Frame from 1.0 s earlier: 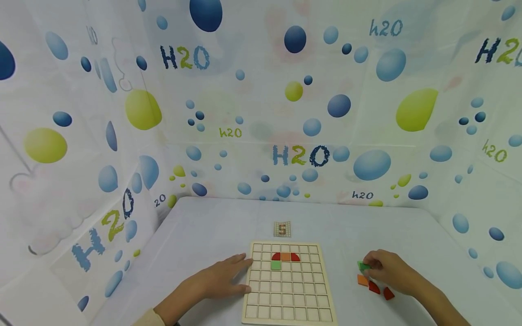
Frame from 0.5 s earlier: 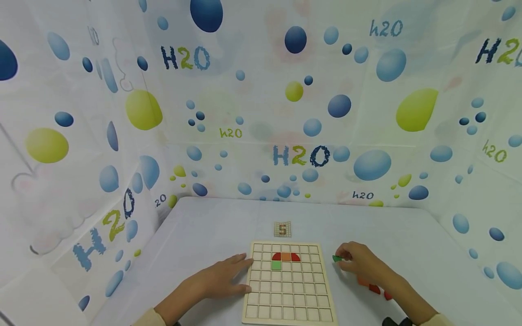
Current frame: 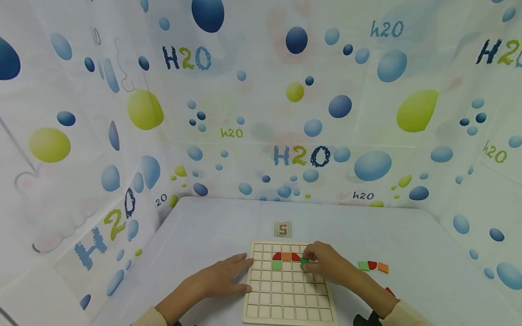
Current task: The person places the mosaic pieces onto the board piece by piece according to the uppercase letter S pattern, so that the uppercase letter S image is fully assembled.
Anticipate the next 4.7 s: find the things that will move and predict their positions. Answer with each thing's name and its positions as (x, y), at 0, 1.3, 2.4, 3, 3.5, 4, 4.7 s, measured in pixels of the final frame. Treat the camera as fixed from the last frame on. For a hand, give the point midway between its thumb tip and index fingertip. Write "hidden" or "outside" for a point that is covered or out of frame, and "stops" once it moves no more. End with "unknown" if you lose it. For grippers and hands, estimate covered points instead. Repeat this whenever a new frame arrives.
dark green quarter-circle tile: (304, 261) (276, 273) stops
right hand: (297, 264) (269, 279) (270, 277) (270, 278) (284, 266) (337, 253) (376, 263)

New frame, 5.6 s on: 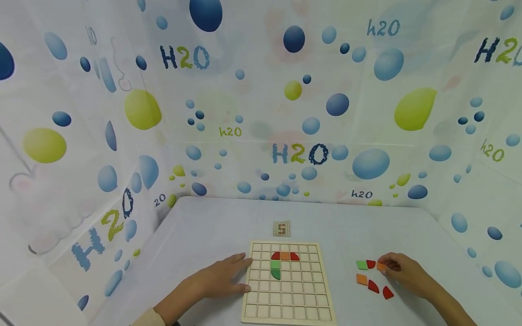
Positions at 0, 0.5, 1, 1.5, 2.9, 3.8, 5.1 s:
orange square tile: (382, 266) (382, 265) (370, 259) (328, 261) (283, 275) stops
right hand: (372, 266) (371, 265) (360, 259) (321, 261) (275, 280) (279, 279) (361, 265)

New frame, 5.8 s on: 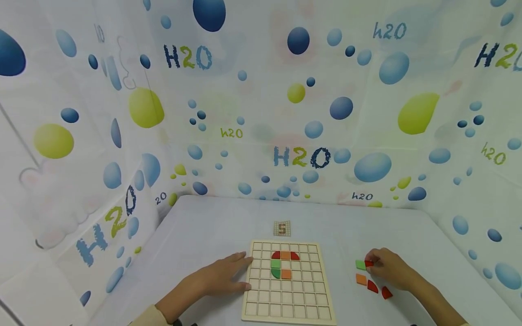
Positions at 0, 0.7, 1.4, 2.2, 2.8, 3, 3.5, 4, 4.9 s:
red quarter-circle tile: (369, 264) (367, 259) (339, 264) (300, 276) (298, 277) stops
right hand: (359, 266) (358, 262) (330, 268) (292, 280) (289, 279) stops

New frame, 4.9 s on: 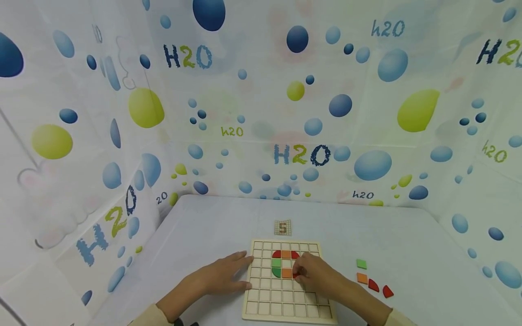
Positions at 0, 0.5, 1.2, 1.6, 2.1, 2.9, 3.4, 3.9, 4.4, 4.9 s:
light green square tile: (361, 264) (361, 264) (361, 264) (361, 263) (360, 263) (345, 262) (317, 269) (298, 283) stops
right hand: (288, 279) (306, 264) (352, 256) (353, 261) (352, 264) (337, 263) (308, 272) (289, 285) (290, 288) (291, 289)

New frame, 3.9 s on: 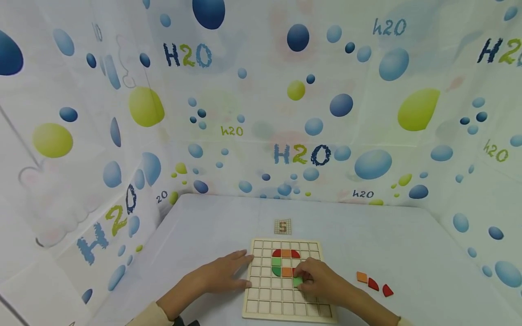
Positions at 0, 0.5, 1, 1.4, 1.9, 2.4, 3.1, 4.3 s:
right hand: (289, 284) (290, 287) (291, 288) (295, 285) (335, 271) (377, 287) (376, 289) (378, 285)

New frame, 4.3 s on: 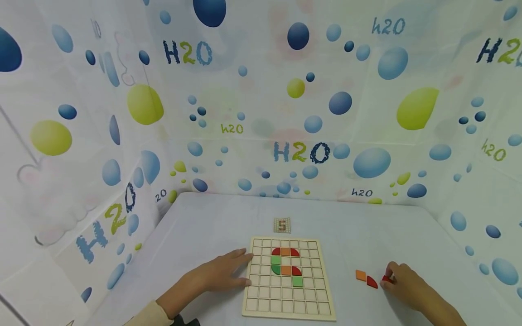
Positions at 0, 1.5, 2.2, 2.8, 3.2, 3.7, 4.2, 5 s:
red quarter-circle tile: (387, 279) (321, 276) (298, 289) stops
right hand: (376, 282) (311, 281) (287, 296) (288, 298) (290, 301) (290, 299) (291, 298) (300, 290)

